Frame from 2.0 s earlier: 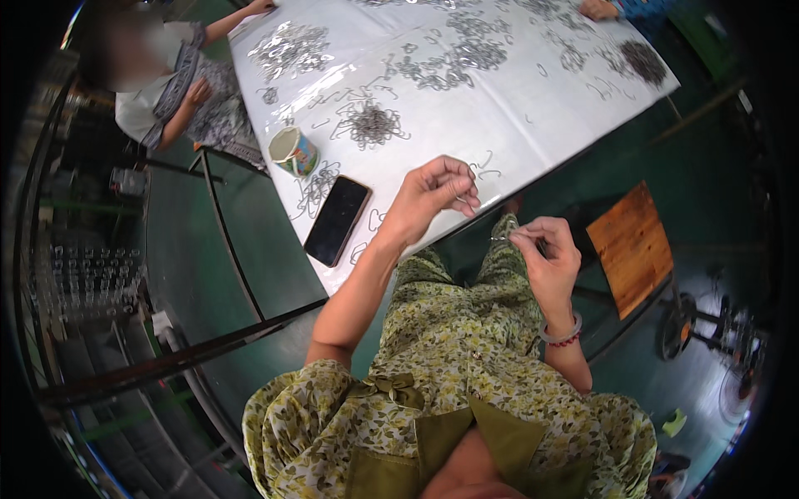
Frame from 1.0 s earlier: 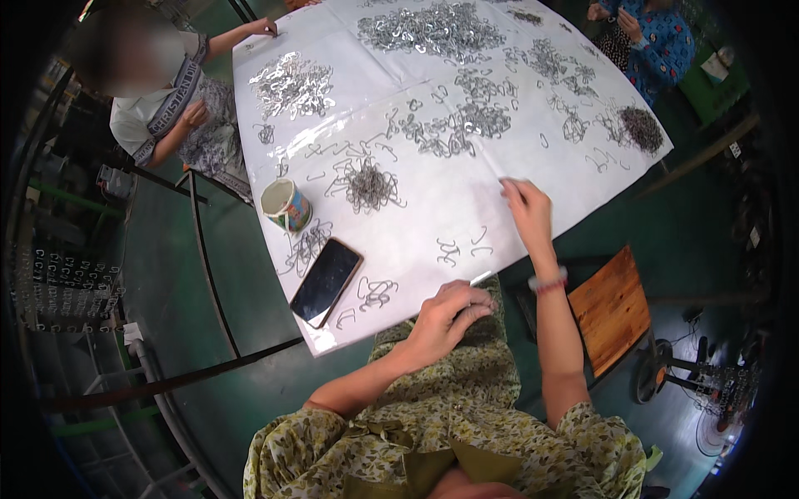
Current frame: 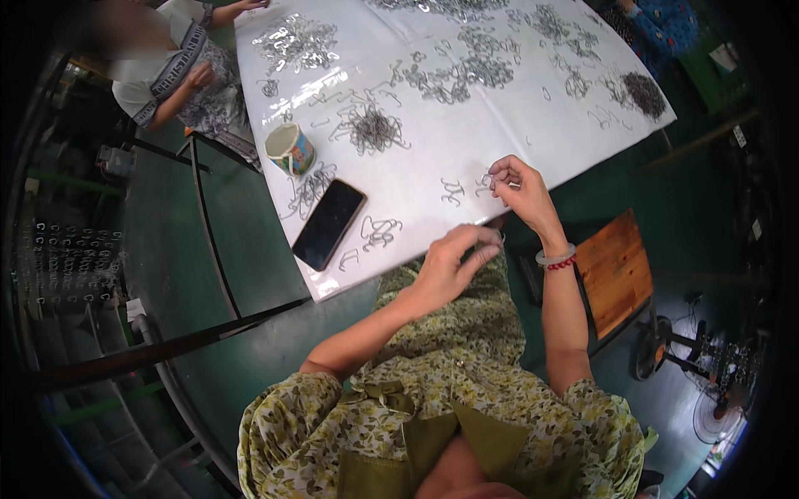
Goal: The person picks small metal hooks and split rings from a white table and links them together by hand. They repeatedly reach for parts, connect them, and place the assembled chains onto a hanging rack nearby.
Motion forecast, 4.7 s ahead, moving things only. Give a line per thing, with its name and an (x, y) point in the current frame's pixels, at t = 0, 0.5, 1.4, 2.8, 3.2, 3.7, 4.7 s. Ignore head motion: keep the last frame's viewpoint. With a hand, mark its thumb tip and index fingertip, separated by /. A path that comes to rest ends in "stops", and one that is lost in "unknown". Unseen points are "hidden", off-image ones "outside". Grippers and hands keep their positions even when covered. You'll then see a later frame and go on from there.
left hand: (494, 252)/(493, 241) (500, 251)/(499, 239) (373, 128)/(369, 126) (339, 146)/(339, 145) (341, 136)/(340, 135) (510, 245)/(505, 237) (493, 248)/(494, 240)
right hand: (495, 183)/(491, 176) (525, 239)/(519, 229) (524, 241)/(522, 231) (524, 249)/(526, 243) (514, 248)/(515, 241) (525, 249)/(528, 242) (467, 103)/(463, 100)

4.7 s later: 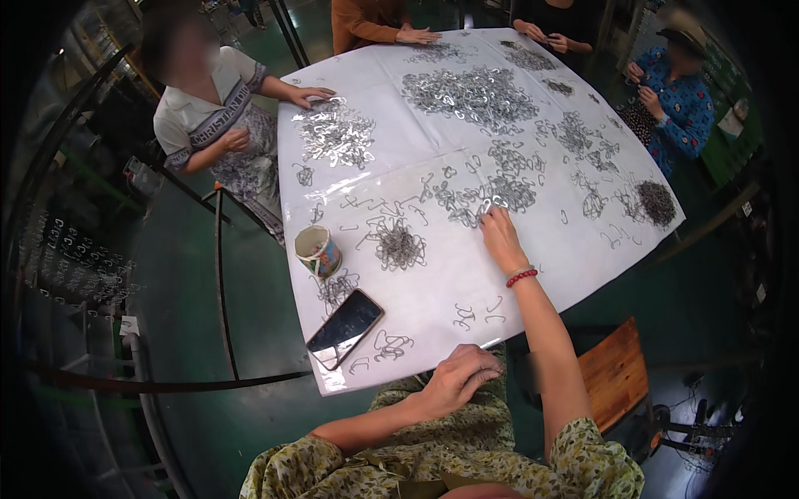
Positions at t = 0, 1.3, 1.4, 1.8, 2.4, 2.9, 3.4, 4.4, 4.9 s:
chain of metal hooks and rings: (501, 372) (501, 374) (503, 373) (497, 368) (519, 367) (510, 354) hidden hidden hidden
pile of flat silver rings: (494, 191) (494, 191) (494, 191) (494, 191) (494, 191) (494, 191) (494, 201) (486, 211) (489, 214)
left hand: (492, 373)/(494, 368) (481, 331)/(482, 315) (431, 276)/(433, 266) (405, 246)/(405, 242) (511, 372)/(513, 362) (500, 359)/(500, 357) (506, 379)/(511, 370) (502, 422)/(504, 411) (497, 419)/(497, 413)
right hand: (486, 221)/(483, 218) (533, 371)/(531, 363) (531, 374)/(525, 364) (528, 362)/(523, 357) (518, 365)/(521, 357) (550, 320)/(550, 305) (512, 155)/(514, 141) (484, 271)/(483, 244) (519, 252)/(524, 246)

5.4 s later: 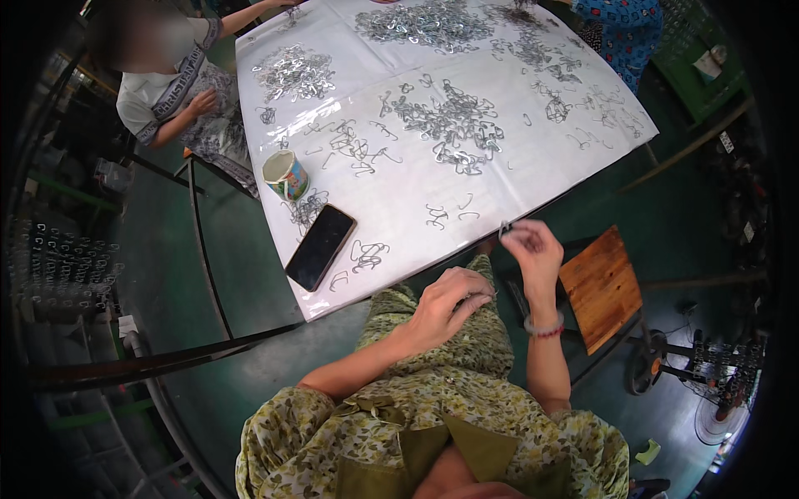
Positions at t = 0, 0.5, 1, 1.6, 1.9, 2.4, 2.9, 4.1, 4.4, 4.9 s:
chain of metal hooks and rings: (491, 297) (494, 273) (488, 269) (475, 280) (473, 274) (491, 263) (500, 249) (482, 246) (484, 245) (479, 250)
left hand: (485, 299)/(485, 292) (483, 281)/(483, 264) (385, 159)/(386, 156) (328, 187)/(326, 185) (373, 157)/(370, 157) (445, 220)/(444, 216) (497, 242)/(495, 232) (474, 252)/(472, 245) (478, 259)/(475, 244) (360, 176)/(357, 174)
right hand: (504, 237)/(513, 228) (502, 274)/(521, 259) (506, 269)/(525, 257) (498, 275)/(513, 262) (499, 275)/(515, 260) (497, 263)/(512, 250) (495, 257)/(509, 243) (497, 223)/(486, 203) (496, 239)/(496, 206) (511, 232)/(512, 225)

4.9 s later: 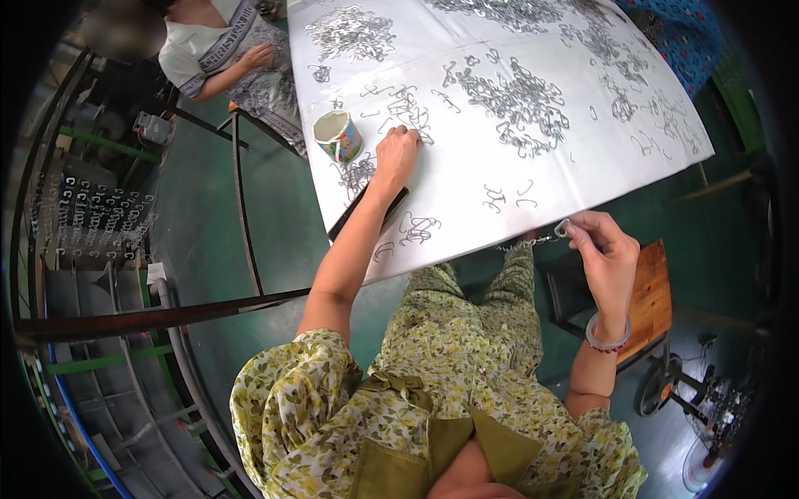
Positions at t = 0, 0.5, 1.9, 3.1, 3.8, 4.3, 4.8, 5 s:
chain of metal hooks and rings: (537, 241) (547, 243) (659, 289) outside hidden hidden hidden hidden
left hand: (417, 144)/(414, 142) (453, 132)/(448, 128) (686, 257)/(697, 242) (562, 220)/(569, 215) (562, 218)/(568, 215) (574, 249)/(580, 240) (420, 140)/(420, 135) (416, 141)/(414, 137)
right hand: (572, 228)/(574, 221) (574, 228)/(573, 217) (705, 302)/(716, 294) unknown

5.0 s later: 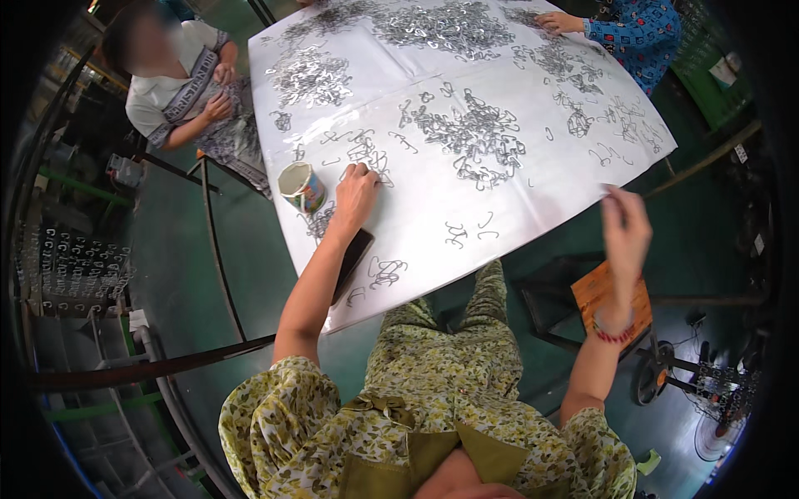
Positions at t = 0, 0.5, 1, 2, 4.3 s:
short chain of metal hooks and rings: hidden (491, 183) (511, 188) (491, 260) (501, 269)
left hand: (381, 184)/(379, 181) (374, 183)/(376, 175) (383, 174)/(382, 168) (487, 262)/(485, 258) (399, 193)/(396, 191)
right hand: (615, 209)/(611, 193) (487, 183)/(496, 183) (514, 186)/(513, 182) (496, 266)/(496, 256) (507, 273)/(511, 272)

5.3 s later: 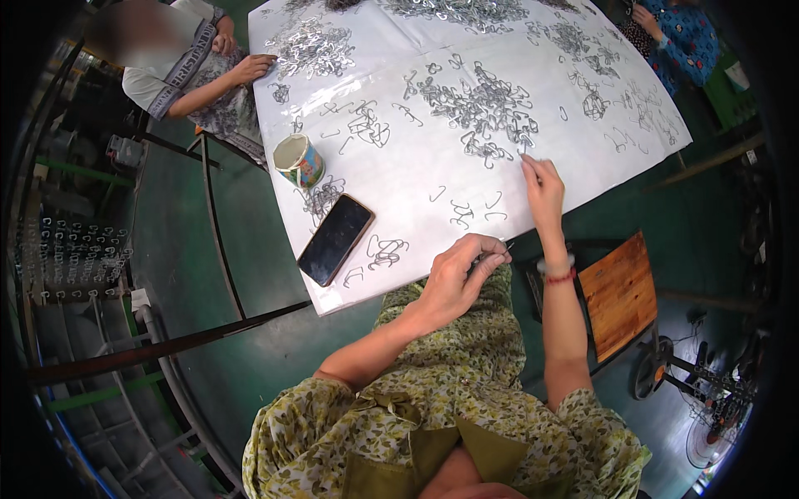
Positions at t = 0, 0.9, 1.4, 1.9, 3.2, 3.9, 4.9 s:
short chain of metal hooks and rings: (508, 252) (522, 250) (522, 265) (527, 283) (523, 268) (511, 266) (523, 248)
left hand: (498, 257)/(498, 251) (510, 263)/(510, 250) (389, 139)/(384, 135) (447, 174)/(449, 168) (512, 269)/(512, 261) (505, 268)/(506, 263) (511, 258)/(511, 248)
right hand: (526, 170)/(524, 162) (535, 247)/(523, 213) (543, 267)/(550, 259) (544, 285)/(547, 275) (525, 275)/(530, 267) (523, 173)/(528, 161) (534, 255)/(540, 247)

